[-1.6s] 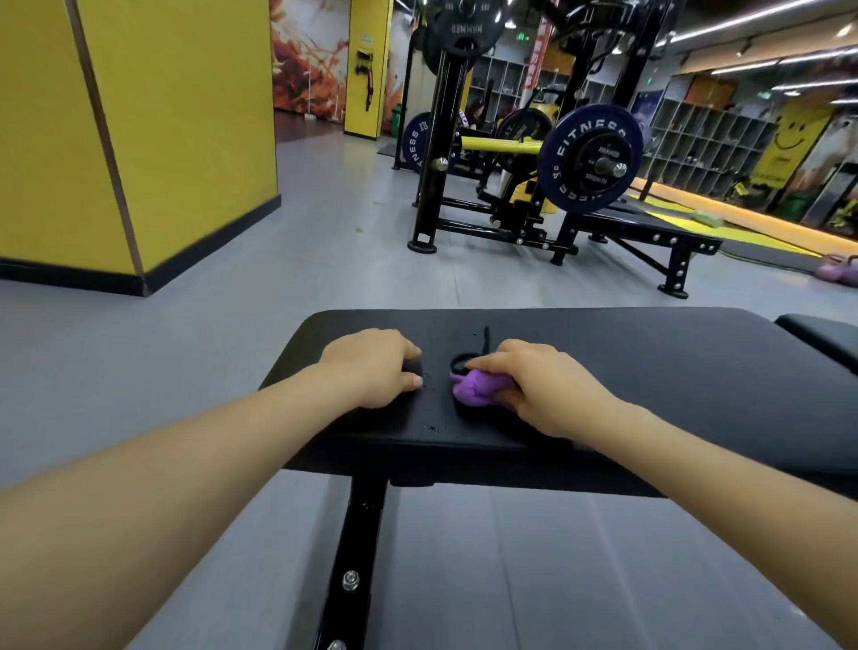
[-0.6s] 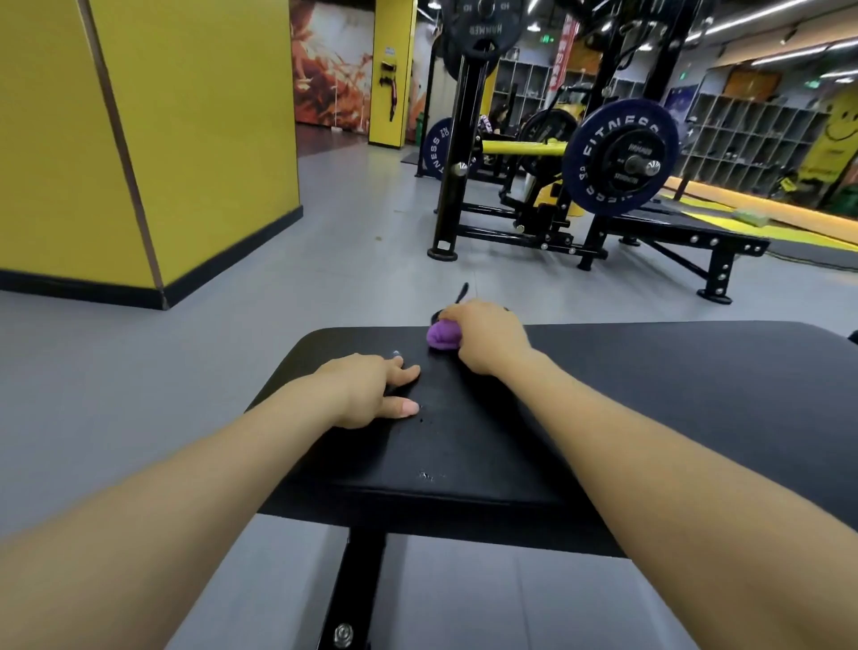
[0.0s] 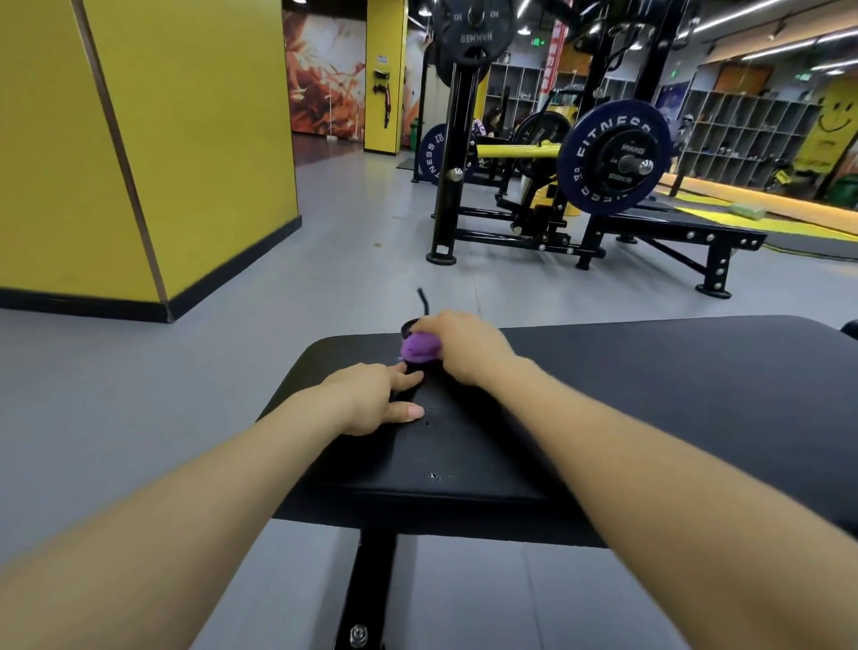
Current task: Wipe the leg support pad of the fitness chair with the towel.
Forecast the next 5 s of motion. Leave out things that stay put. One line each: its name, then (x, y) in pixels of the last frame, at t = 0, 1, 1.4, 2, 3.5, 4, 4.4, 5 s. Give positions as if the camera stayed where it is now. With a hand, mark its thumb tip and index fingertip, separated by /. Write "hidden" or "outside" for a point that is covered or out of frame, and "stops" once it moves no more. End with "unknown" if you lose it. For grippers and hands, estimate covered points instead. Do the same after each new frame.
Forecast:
purple and black towel: (422, 346) (378, 348) (401, 369) (416, 358) (373, 427) (388, 457) (505, 451) (482, 427)
left hand: (424, 408)/(426, 369) (356, 418)/(348, 378) (357, 417)/(351, 377) (359, 416)/(353, 375) (329, 437)/(326, 399) (324, 438)/(324, 408) (323, 438)/(324, 408) (319, 447)/(323, 411)
right hand: (442, 345)/(414, 328) (397, 352)/(381, 336) (431, 366)/(403, 356) (433, 353)/(409, 343) (398, 423)/(357, 392) (417, 458)/(388, 417) (545, 466)/(519, 414) (515, 441)/(490, 397)

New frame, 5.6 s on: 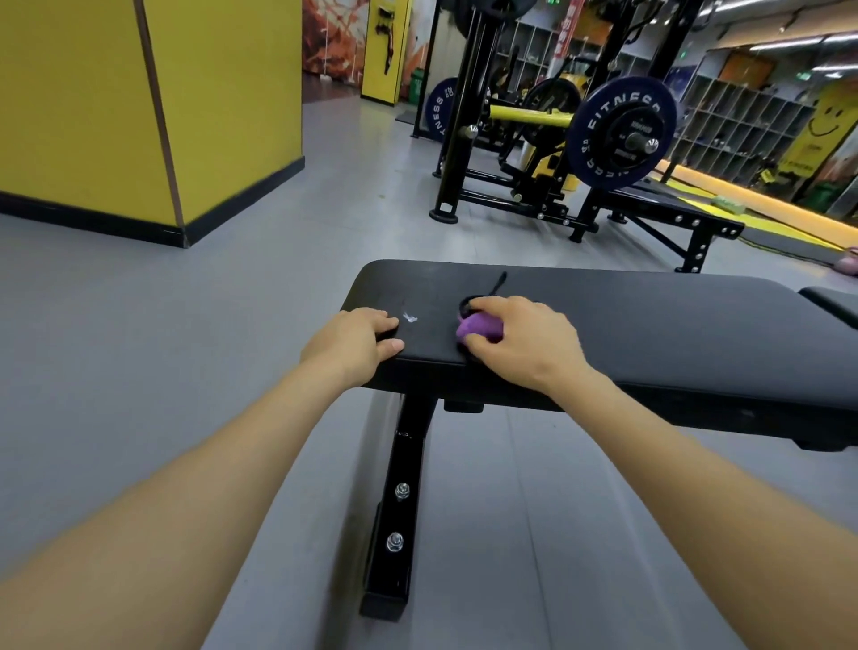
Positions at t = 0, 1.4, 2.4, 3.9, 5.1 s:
purple and black towel: (480, 326) (441, 289) (381, 265) (412, 326) (412, 311)
left hand: (398, 334)/(393, 311) (396, 325)/(386, 299) (388, 319)/(380, 296) (369, 325)/(363, 304) (370, 324)/(363, 300)
right hand: (473, 329)/(466, 299) (453, 290)/(435, 267) (392, 264)/(374, 252) (429, 316)/(395, 294) (428, 303)/(399, 284)

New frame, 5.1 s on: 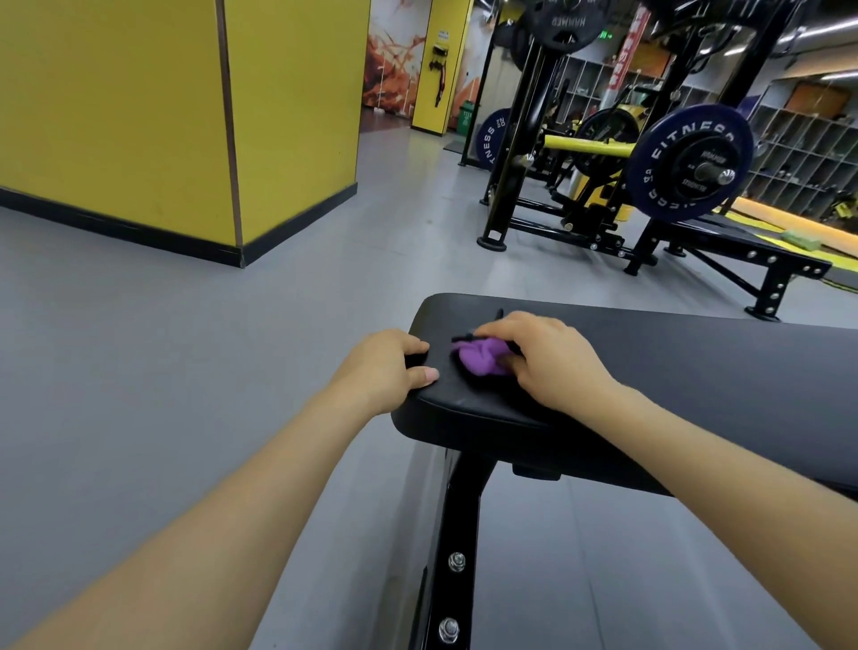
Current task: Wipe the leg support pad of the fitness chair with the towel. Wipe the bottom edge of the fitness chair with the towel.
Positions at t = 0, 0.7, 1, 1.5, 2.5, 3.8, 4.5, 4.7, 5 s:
purple and black towel: (483, 355) (478, 307) (442, 297) (432, 390) (522, 421) outside outside outside outside
left hand: (434, 368)/(425, 339) (433, 369)/(427, 338) (431, 366)/(427, 338) (372, 366)/(379, 354) (436, 393)/(455, 379) outside outside outside outside
right hand: (502, 348)/(469, 324) (494, 308)/(479, 301) (457, 293)/(436, 287) (449, 385)/(408, 370) (542, 403)/(490, 384) outside outside outside outside

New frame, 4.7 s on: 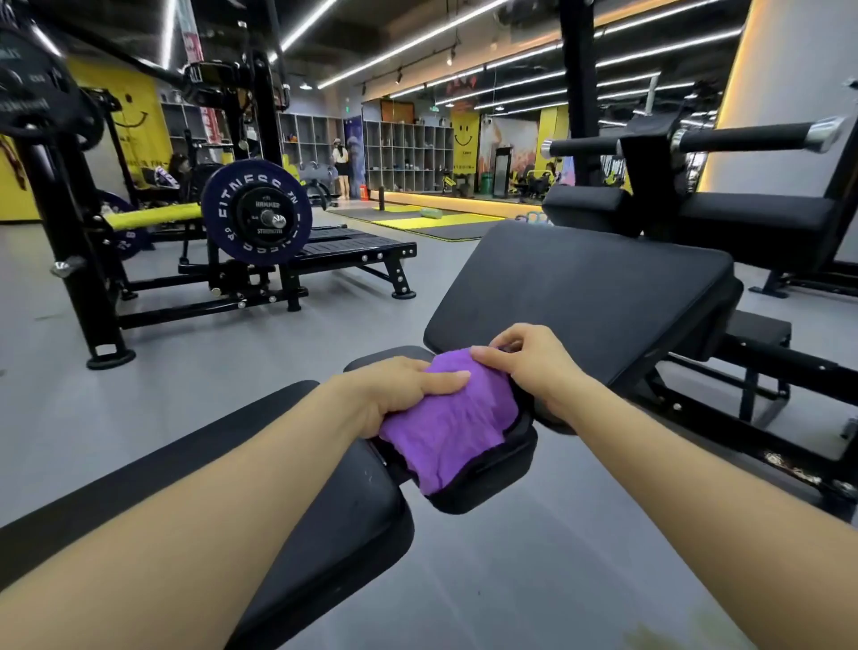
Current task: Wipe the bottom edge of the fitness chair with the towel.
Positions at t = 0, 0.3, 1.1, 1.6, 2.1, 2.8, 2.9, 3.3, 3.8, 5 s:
purple and black towel: (452, 415) (470, 366) (691, 343) (704, 306) (734, 289) (676, 341) (692, 325) (667, 348) (720, 299) (694, 328)
left hand: (469, 375)/(462, 394) (480, 326)/(482, 336) (705, 310)/(700, 335) (643, 353)/(651, 302) (643, 350)/(656, 301) (639, 353)/(653, 303) (639, 353)/(653, 303) (639, 352)/(653, 303) (640, 348)/(652, 302) (585, 395)/(606, 350)
right hand: (465, 347)/(490, 354) (469, 349)/(474, 327) (681, 338)/(713, 304) (709, 303)/(696, 315) (739, 292)/(740, 275) (683, 340)/(681, 333) (699, 325)/(695, 318) (673, 350)/(671, 340) (729, 306)/(726, 294) (698, 335)/(698, 324)

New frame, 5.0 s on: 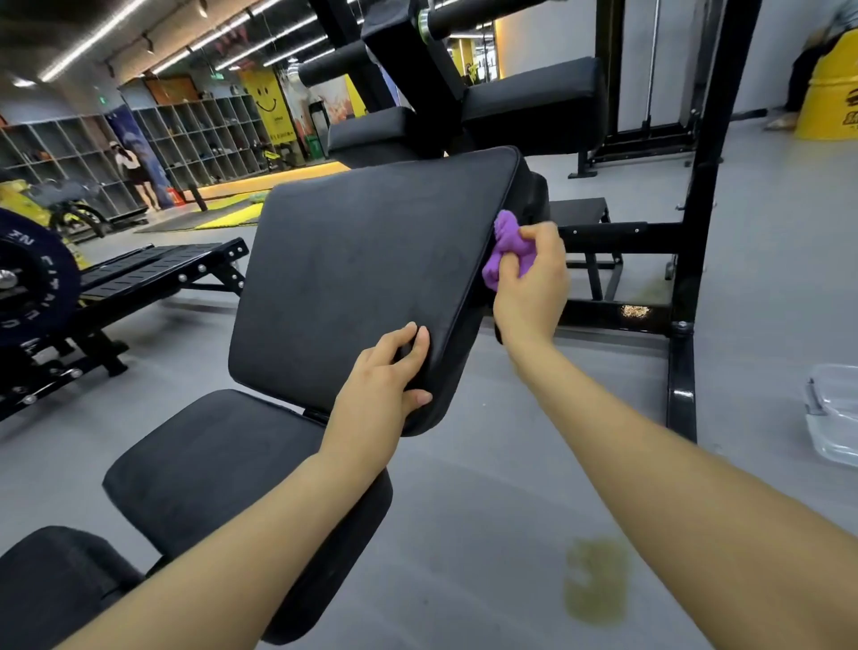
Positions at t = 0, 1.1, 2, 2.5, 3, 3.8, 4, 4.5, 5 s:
purple and black towel: (508, 251) (475, 303) (416, 491) (373, 516) (375, 530) (389, 501) (312, 625) (309, 629) (318, 611)
left hand: (422, 381)/(425, 317) (387, 438)/(394, 380) (356, 474)/(357, 452) (287, 569)/(293, 521) (295, 564)/(299, 519) (287, 558)/(299, 517) (282, 561)/(294, 519) (274, 574)/(292, 530) (271, 572)/(290, 528)
right hand: (515, 257)/(511, 244) (486, 309)/(479, 292) (429, 483)/(413, 472) (377, 512)/(368, 495) (387, 529)/(376, 524) (402, 513)/(389, 498) (326, 618)/(314, 621) (328, 618)/(313, 621) (334, 604)/(321, 597)

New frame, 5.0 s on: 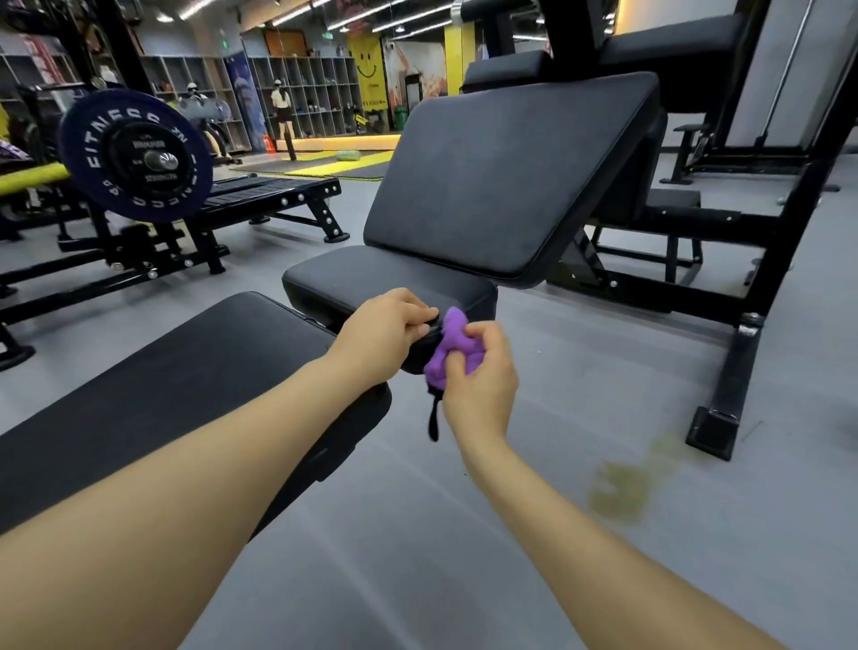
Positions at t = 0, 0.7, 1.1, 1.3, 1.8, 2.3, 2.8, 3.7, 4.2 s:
purple and black towel: (453, 350) (457, 343) (399, 382) (408, 395) (309, 474) (305, 480) (295, 500) (221, 552) (159, 598)
left hand: (425, 320)/(434, 306) (420, 324)/(431, 309) (352, 350)/(369, 334) (319, 375)/(337, 359) (276, 426)/(304, 391) (280, 425)/(307, 389) (282, 420)/(308, 388) (264, 433)/(294, 404) outside/(57, 589)
right hand: (462, 352)/(459, 338) (466, 348)/(457, 328) (416, 391)/(396, 367) (414, 394)/(399, 379) (316, 471)/(305, 468) (319, 483)/(309, 476) (307, 500)/(296, 493) (237, 545)/(223, 549) (179, 603)/(154, 606)

